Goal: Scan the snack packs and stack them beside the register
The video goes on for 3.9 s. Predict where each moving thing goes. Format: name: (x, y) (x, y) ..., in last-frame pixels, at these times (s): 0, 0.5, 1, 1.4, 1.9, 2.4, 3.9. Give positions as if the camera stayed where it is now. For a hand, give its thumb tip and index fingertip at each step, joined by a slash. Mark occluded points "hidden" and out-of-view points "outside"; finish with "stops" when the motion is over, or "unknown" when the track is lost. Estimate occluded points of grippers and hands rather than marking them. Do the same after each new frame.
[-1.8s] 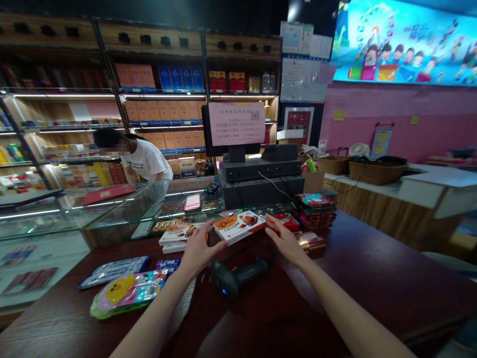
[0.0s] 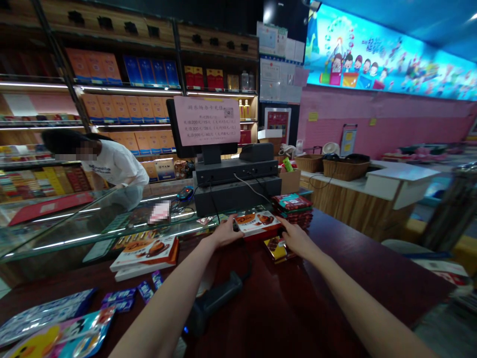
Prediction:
white and orange Dove chocolate box: (145, 253) (145, 253) (145, 253) (145, 253) (145, 253) (145, 253) (154, 251)
left hand: (243, 235)/(236, 216) (244, 233)/(239, 214) (243, 233)/(238, 215) (235, 237)/(235, 217) (212, 243)/(219, 229) (166, 251)/(175, 240) (114, 276)/(116, 253)
right hand: (285, 233)/(275, 216) (285, 233)/(275, 217) (284, 233)/(275, 217) (282, 233)/(273, 218) (265, 236)/(256, 222) (233, 244)/(226, 229) unknown

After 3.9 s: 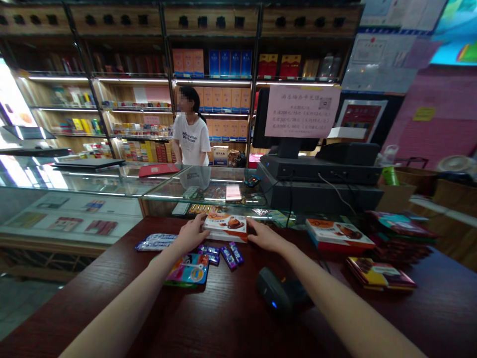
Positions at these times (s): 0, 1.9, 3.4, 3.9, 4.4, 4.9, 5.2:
white and orange Dove chocolate box: (226, 224) (245, 229) (267, 227) (261, 231) (265, 231) (263, 232) (260, 233)

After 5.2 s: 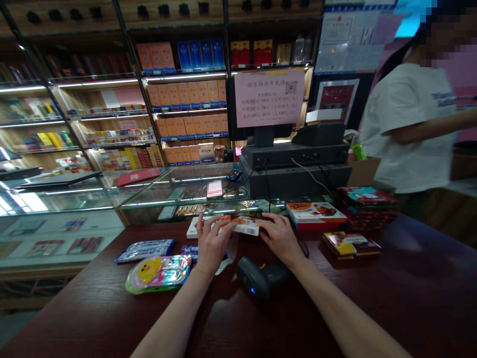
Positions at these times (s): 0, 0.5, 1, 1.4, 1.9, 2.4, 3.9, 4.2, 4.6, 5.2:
black handheld barcode scanner: (262, 277) (262, 277) (265, 278) (264, 274) (290, 245) (289, 246) (258, 274) stops
left hand: (231, 230)/(236, 224) (225, 229)/(229, 224) (223, 230)/(227, 225) (224, 230)/(228, 226) (230, 232)/(234, 227) (230, 232)/(233, 227) (222, 230)/(225, 224) (225, 231)/(228, 225) (222, 230)/(225, 222) (230, 235)/(218, 214)
right hand: (262, 230)/(255, 225) (268, 245)/(260, 236) (281, 287)/(258, 256) (283, 286)/(265, 264) (304, 258)/(286, 241) (304, 261)/(286, 244) (275, 240)/(271, 235) (278, 239)/(269, 220) (275, 239)/(266, 221) (274, 237)/(267, 220)

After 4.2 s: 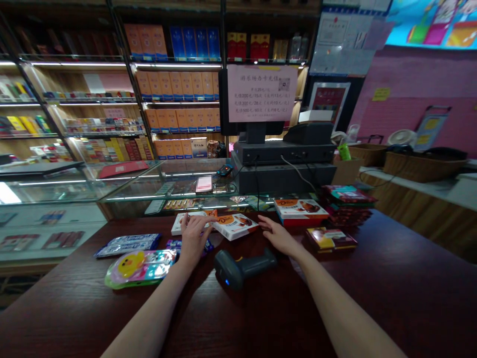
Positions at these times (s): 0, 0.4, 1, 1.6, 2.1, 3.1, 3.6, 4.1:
white and orange Dove chocolate box: (235, 226) (233, 224) (233, 221) (231, 217) (235, 212) (287, 204) (297, 205) (300, 204)
left hand: (211, 226)/(215, 220) (209, 225)/(212, 217) (216, 230)/(206, 209) (214, 238)/(206, 211) (219, 235)/(212, 211) (270, 222)/(267, 200) (282, 219)/(277, 201) (284, 214)/(280, 203)
right hand: (264, 234)/(256, 216) (261, 234)/(254, 217) (260, 232)/(255, 216) (262, 226)/(256, 209) (266, 221)/(259, 202) (319, 224)/(304, 215) (329, 224)/(314, 215) (331, 224)/(317, 214)

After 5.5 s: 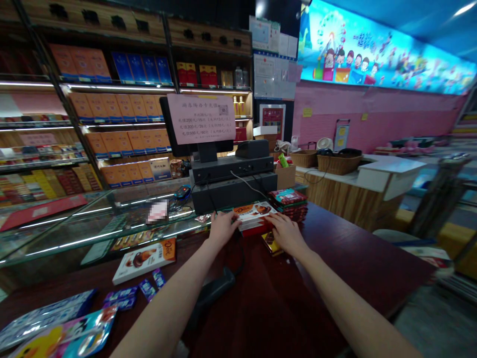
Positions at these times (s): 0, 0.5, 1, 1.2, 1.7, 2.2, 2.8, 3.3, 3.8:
white and orange Dove chocolate box: (145, 260) (145, 260) (145, 260) (145, 260) (145, 260) (145, 260) (144, 260) (147, 259) (159, 253)
left hand: (240, 221)/(239, 219) (240, 221)/(238, 219) (224, 226)/(223, 224) (209, 233)/(209, 230) (167, 253)/(168, 246) (135, 268)/(135, 259) (125, 272)/(120, 260) (128, 279)/(125, 258) (131, 282)/(135, 247)
right hand: (276, 228)/(264, 217) (276, 228)/(264, 217) (264, 230)/(253, 220) (254, 233)/(242, 223) (216, 244)/(204, 235) (189, 253)/(177, 244) (175, 260)/(166, 246) (172, 261)/(163, 244) (185, 254)/(176, 236)

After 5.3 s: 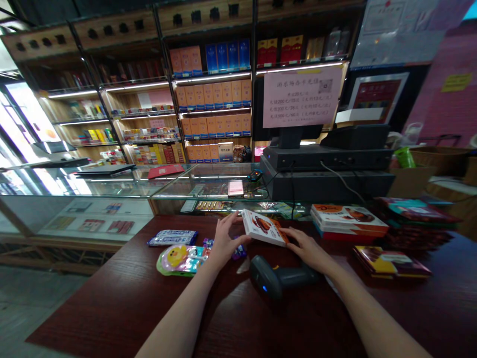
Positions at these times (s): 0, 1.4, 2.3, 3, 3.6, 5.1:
white and orange Dove chocolate box: (264, 228) (252, 223) (257, 227) (266, 224) stops
left hand: (247, 236)/(240, 212) (250, 235)/(231, 211) (261, 241)/(237, 210) (249, 233)/(252, 218) (254, 232)/(257, 224) (254, 232)/(257, 224)
right hand: (289, 244)/(279, 229) (283, 238)/(275, 223) (271, 235)/(262, 218) (286, 232)/(275, 213) (292, 234)/(283, 214) (295, 282)/(282, 255)

